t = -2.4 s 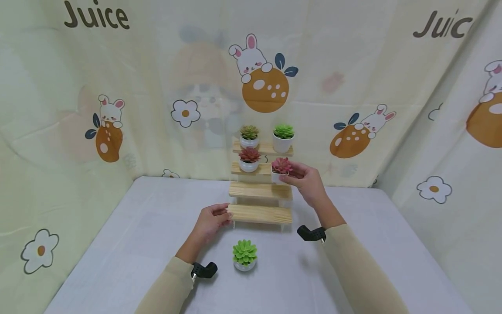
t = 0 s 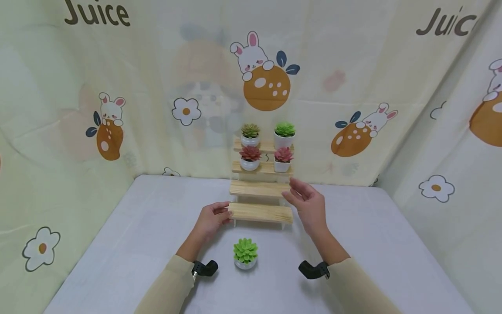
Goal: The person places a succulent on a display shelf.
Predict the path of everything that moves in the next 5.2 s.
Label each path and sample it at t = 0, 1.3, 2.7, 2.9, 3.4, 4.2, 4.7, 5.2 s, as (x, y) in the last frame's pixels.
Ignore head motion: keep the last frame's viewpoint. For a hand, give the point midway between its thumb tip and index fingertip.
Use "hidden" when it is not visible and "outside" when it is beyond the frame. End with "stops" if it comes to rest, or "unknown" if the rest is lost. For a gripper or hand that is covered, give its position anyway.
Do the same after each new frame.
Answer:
bright green succulent in round white pot: (246, 253) (246, 253) (250, 220) (250, 212) (249, 196) (248, 183) stops
right hand: (294, 185) (254, 250) (257, 219) (258, 212) (256, 196) (256, 184) stops

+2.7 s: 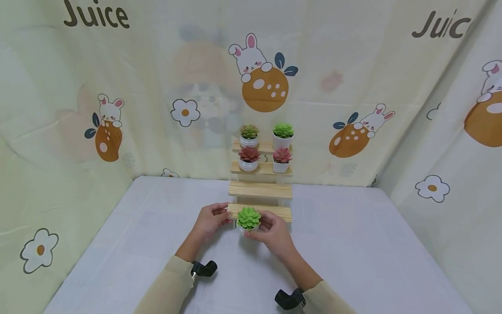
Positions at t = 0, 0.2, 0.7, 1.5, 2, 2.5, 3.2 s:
bright green succulent in round white pot: (249, 221) (249, 213) (248, 197) (247, 184) stops
right hand: (256, 220) (257, 213) (255, 197) (255, 185) stops

